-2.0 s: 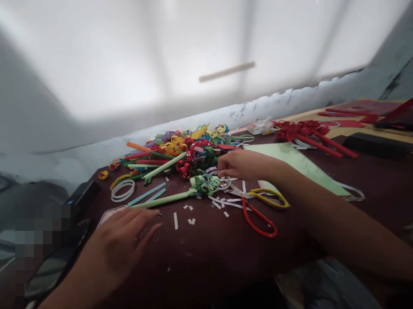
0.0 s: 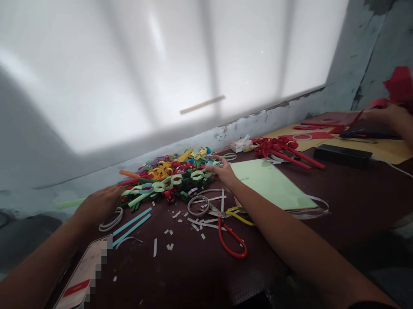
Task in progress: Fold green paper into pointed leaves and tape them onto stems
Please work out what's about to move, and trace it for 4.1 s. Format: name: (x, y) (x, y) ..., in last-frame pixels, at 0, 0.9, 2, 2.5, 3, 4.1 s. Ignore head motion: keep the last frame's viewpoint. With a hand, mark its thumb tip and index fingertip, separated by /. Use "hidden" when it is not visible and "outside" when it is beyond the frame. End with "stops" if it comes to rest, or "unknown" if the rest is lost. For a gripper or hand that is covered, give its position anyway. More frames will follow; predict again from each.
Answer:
green paper chain with rolled stem: (154, 187) (148, 194) (163, 211) stops
light green paper sheet: (270, 183) (270, 183) (270, 183) (270, 183) (270, 183) (252, 179)
left hand: (127, 202)/(127, 193) (117, 214)/(115, 207) unknown
right hand: (205, 163)/(204, 160) (206, 180)/(206, 176) (212, 173)/(213, 170) (220, 156)/(222, 150) (269, 210)/(264, 199) (262, 210)/(261, 205)

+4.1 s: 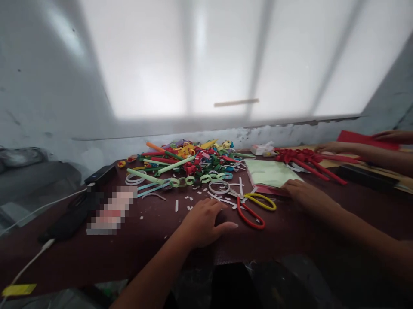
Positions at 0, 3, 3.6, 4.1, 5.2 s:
light green paper sheet: (271, 173) outside outside outside (214, 299)
left hand: (234, 225)/(228, 211) outside/(185, 300) (185, 298)/(185, 297) (175, 283)/(181, 287) outside/(190, 241)
right hand: (278, 198)/(277, 194) outside/(225, 283) outside/(223, 285) (234, 296)/(226, 281) (248, 261)/(243, 283)

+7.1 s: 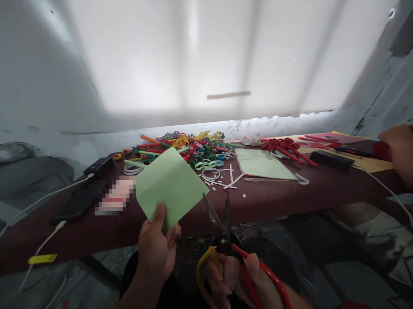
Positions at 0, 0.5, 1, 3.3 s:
scissors with red and yellow handles: hidden (229, 249) (237, 246) (258, 225)
light green paper sheet: (170, 188) (170, 192) (174, 194) (160, 246)
left hand: (172, 201)/(166, 215) (170, 203)/(165, 215) (174, 206)/(166, 209) (149, 219)/(153, 215)

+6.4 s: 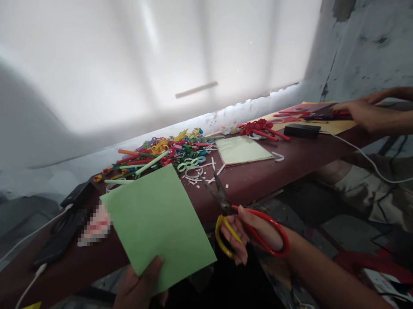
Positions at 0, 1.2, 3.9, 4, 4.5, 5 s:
scissors with red and yellow handles: (232, 215) (222, 170) (210, 283) (211, 284) (225, 305) (217, 273)
light green paper sheet: hidden (180, 224) (141, 231) (141, 231) (133, 229) (141, 230)
right hand: (234, 198)/(224, 235) (190, 200)/(189, 207) outside outside outside outside/(221, 302)

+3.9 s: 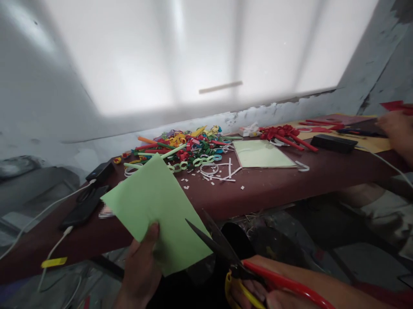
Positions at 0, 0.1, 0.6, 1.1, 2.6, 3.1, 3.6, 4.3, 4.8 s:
scissors with red and yellow handles: (240, 270) (241, 271) (250, 295) (243, 263) (246, 247) (259, 178) (255, 174) (252, 170) (252, 170)
light green paper sheet: (158, 213) (158, 213) (150, 210) (158, 212) (168, 223) (171, 218) (193, 198) (189, 182) (189, 179)
left hand: (159, 221)/(155, 215) (159, 221)/(154, 214) (155, 222)/(155, 209) (165, 221)/(171, 221) (164, 232)/(158, 223) (170, 224)/(169, 225) (188, 192)/(183, 194) (177, 182)/(178, 187) (172, 182)/(172, 179)
right hand: (268, 306)/outside (270, 307)/outside outside (240, 302)/(239, 293) (251, 245)/(248, 293) (249, 176)/(244, 198) (231, 183)/(231, 172) (204, 192)/(205, 197) (202, 186)/(208, 192)

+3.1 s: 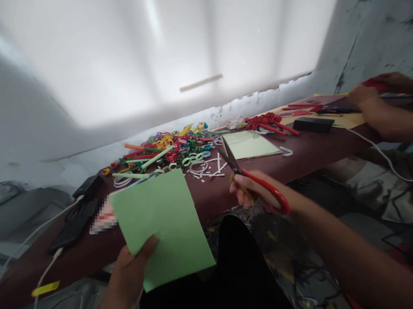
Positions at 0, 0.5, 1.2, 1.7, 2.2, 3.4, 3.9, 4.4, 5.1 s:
scissors with red and yellow handles: (240, 173) (239, 169) (238, 164) (238, 164) (238, 164) (238, 164) (238, 164) (238, 164) (239, 161)
light green paper sheet: (161, 226) (185, 201) (178, 185) (178, 183) (178, 175) (183, 213) (184, 216) (174, 225) (160, 185)
left hand: (158, 233)/(161, 233) (178, 196)/(174, 199) (166, 188)/(169, 192) (161, 188)/(161, 185) (170, 190)/(176, 187) (172, 202)/(176, 198) (173, 200)/(172, 194) (169, 186)/(167, 196) (165, 195)/(161, 194)
right hand: (230, 173)/(231, 194) (219, 180)/(218, 170) (193, 194)/(195, 198) (190, 188)/(197, 193) (187, 194)/(189, 170) (176, 209)/(178, 197) (186, 191)/(190, 198) (183, 208)/(192, 220) (235, 167)/(240, 164)

